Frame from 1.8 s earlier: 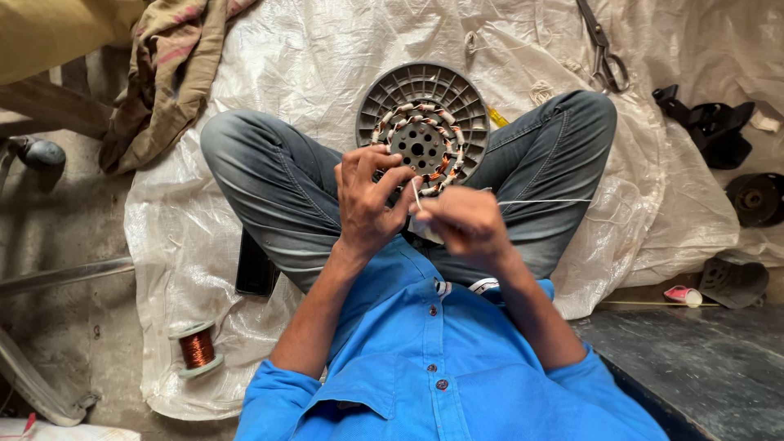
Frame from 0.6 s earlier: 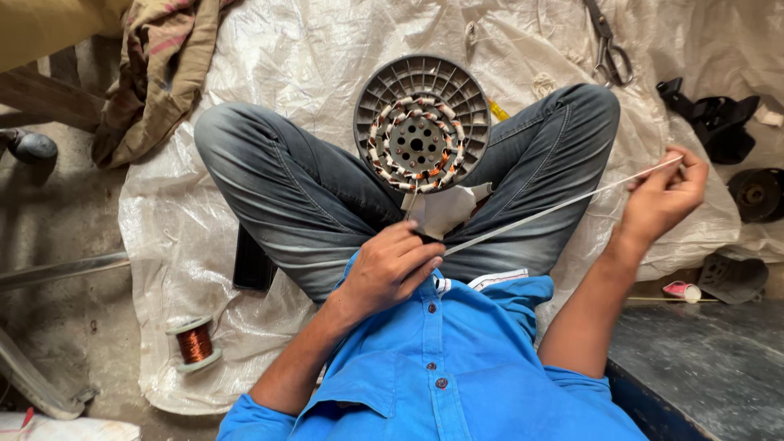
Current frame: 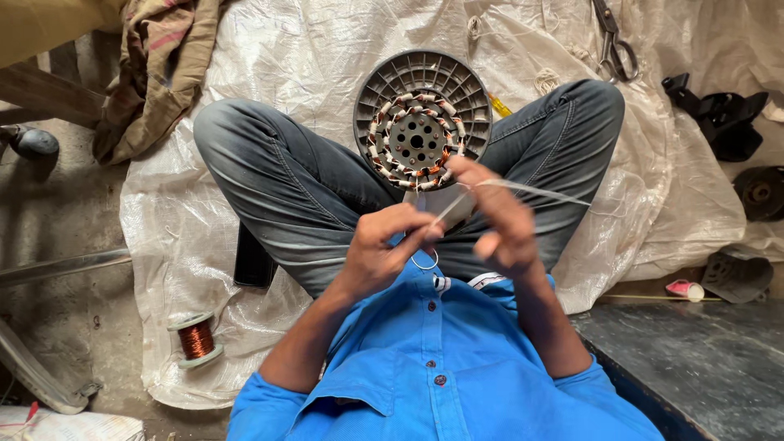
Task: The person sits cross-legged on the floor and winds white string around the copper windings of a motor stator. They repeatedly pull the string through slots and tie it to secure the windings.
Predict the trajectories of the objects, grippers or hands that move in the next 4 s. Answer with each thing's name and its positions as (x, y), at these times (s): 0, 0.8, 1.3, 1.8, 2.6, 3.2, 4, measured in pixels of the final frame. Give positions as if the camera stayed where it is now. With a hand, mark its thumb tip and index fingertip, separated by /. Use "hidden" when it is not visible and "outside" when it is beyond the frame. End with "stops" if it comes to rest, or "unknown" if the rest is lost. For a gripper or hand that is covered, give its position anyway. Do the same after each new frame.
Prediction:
white string: (466, 198) (379, 187) (428, 262) (342, 202) (351, 190) (350, 191) (343, 190)
left hand: (432, 233)/(438, 224) (455, 248)/(455, 227) (346, 302)/(329, 302) (423, 231)/(425, 198) (420, 221)/(416, 211) (427, 210)/(420, 207) (411, 200)/(397, 210)
right hand: (487, 246)/(465, 171) (449, 254)/(438, 198) (682, 149)/(663, 136) (450, 243)/(446, 252) (452, 220)/(461, 184) (454, 193)/(462, 186) (453, 144)/(462, 143)

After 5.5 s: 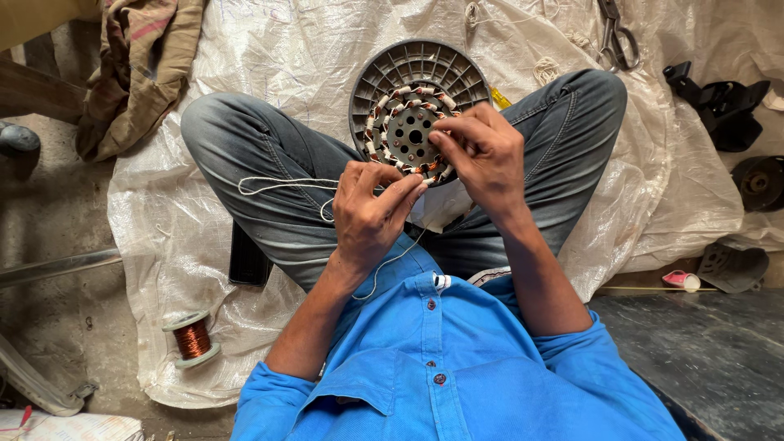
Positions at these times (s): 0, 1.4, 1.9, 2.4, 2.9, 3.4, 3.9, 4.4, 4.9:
white string: (321, 190) (375, 188) (481, 168) (550, 151) (506, 161) (509, 164) (499, 167) (514, 160) (511, 161)
left hand: (425, 189)/(419, 175) (395, 198)/(422, 214) (412, 222)/(420, 216) (407, 221)/(409, 192) (403, 221)/(405, 194) (402, 205)/(423, 190) (367, 102)/(352, 61) (414, 178)/(408, 157) (421, 191)/(417, 159)
right hand: (432, 138)/(436, 120) (536, 150)/(576, 126) (694, 132)/(701, 125) (709, 121)/(706, 118) (595, 156)/(588, 155) (435, 215)/(434, 195) (427, 193)/(430, 185) (418, 148)/(421, 139) (423, 133)/(424, 124)

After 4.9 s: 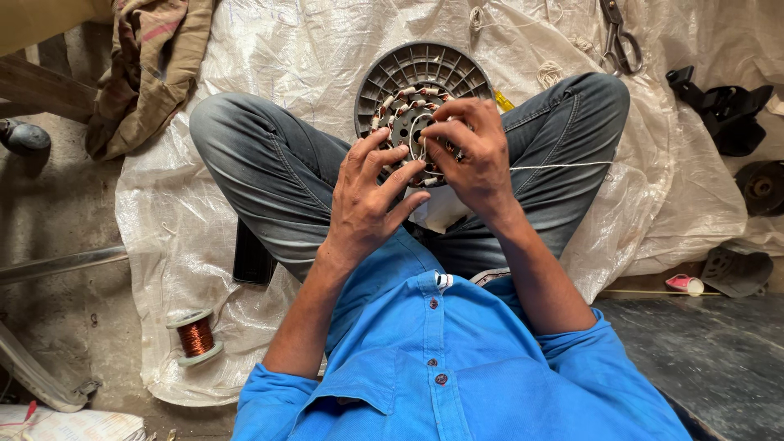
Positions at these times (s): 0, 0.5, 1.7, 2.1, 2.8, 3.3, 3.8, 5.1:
copper-wound motor stator: (419, 135) (418, 136) (416, 140) (421, 136) (421, 143) (425, 152) (428, 153) (416, 136)
white string: (514, 168) (470, 192) (498, 208) (503, 205) (493, 208) (494, 216) (491, 218) (493, 223)
left hand: (424, 196)/(421, 165) (421, 192)/(419, 161) (416, 194)/(414, 170) (421, 195)/(419, 167) (411, 201)/(411, 175) (421, 209)/(419, 183) (424, 210)/(420, 183) (427, 219)/(427, 204)
right hand: (427, 139)/(428, 130) (477, 196)/(482, 191) (418, 246)/(415, 234) (440, 215)/(436, 221) (413, 240)/(415, 231) (418, 253)/(424, 246) (416, 254)/(421, 248) (424, 265)/(433, 256)

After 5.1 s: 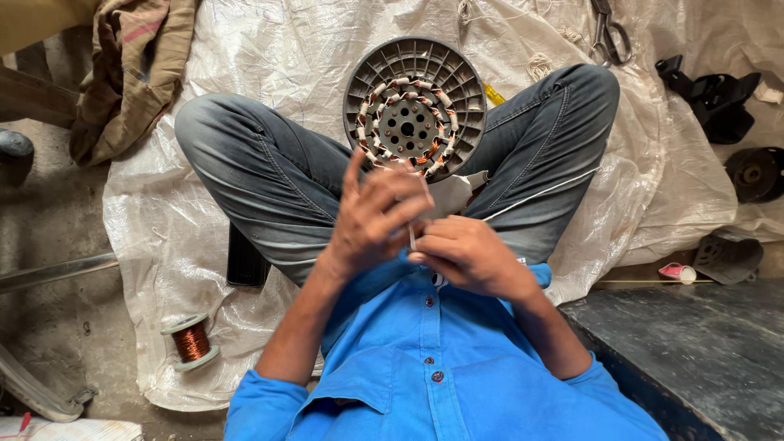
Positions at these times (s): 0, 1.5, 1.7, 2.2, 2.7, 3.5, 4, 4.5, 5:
white string: (488, 218) (379, 181) (336, 195) (336, 191) (394, 225) (379, 293) (379, 287) (378, 280) (378, 273)
left hand: (422, 216)/(421, 200) (305, 213)/(282, 196) (427, 256)/(428, 231) (175, 197)/(130, 184) (391, 231)/(393, 232) (418, 245)/(416, 225) (423, 215)/(420, 193) (416, 214)/(417, 203) (407, 191)/(403, 189)
right hand: (420, 261)/(428, 252) (556, 158)/(552, 164) (443, 248)/(441, 237) (503, 168)/(509, 162) (468, 210)/(472, 194) (573, 136)/(568, 129) (436, 209)/(429, 193) (430, 206)/(434, 190) (433, 188)/(443, 176)

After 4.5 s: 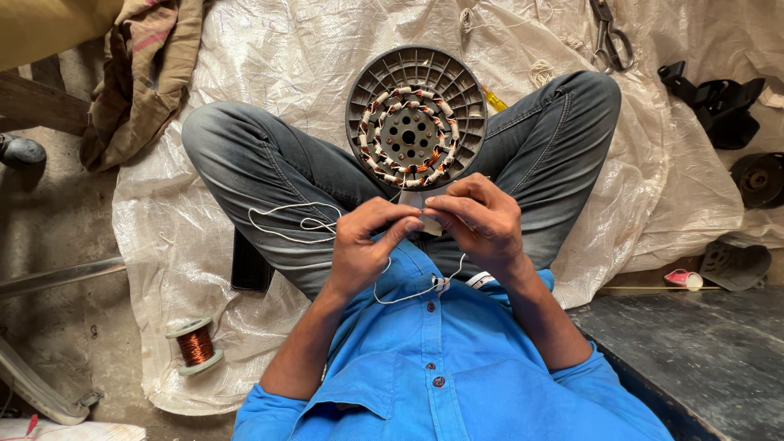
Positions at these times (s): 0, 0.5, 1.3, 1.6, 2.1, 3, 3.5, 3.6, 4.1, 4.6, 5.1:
white string: (377, 288) (377, 281) (374, 285) (376, 283) (375, 283) (367, 234) (422, 190) (424, 185) (484, 165) (401, 198) (470, 168)
left hand: (415, 222)/(416, 211) (405, 199)/(402, 197) (406, 201)/(387, 186) (387, 193)/(384, 187) (412, 195)/(408, 179) (429, 292)/(434, 282) (392, 217)/(414, 224) (393, 218)/(413, 226) (355, 226)/(363, 240) (373, 265)/(383, 269) (406, 245)/(409, 251)
right hand: (429, 214)/(432, 198) (432, 196)/(441, 185) (430, 157)/(433, 151) (422, 152)/(426, 143) (413, 162)/(416, 149) (438, 238)/(430, 225) (595, 143)/(633, 131) (511, 171)/(530, 148) (653, 147)/(643, 149) (470, 219)/(472, 203) (528, 166)/(566, 138)

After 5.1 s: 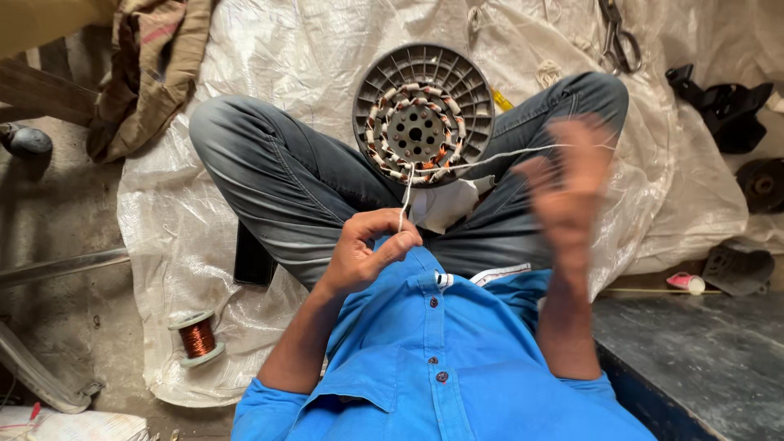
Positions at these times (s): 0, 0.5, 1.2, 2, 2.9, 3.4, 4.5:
white string: (472, 164) (501, 207) (513, 192) (515, 181) (512, 182) (481, 179) (509, 208)
left hand: (408, 240)/(411, 247) (398, 235)/(406, 241) (400, 135)/(396, 137) (410, 187)/(404, 171) (412, 188)/(407, 169) (413, 196)/(412, 163) (415, 195)/(412, 164)
right hand: (530, 163)/(568, 135) (645, 131)/(650, 132) (413, 194)/(415, 185) (416, 174)/(419, 169) (411, 151)/(417, 145) (473, 168)/(492, 141) (454, 236)/(452, 223)

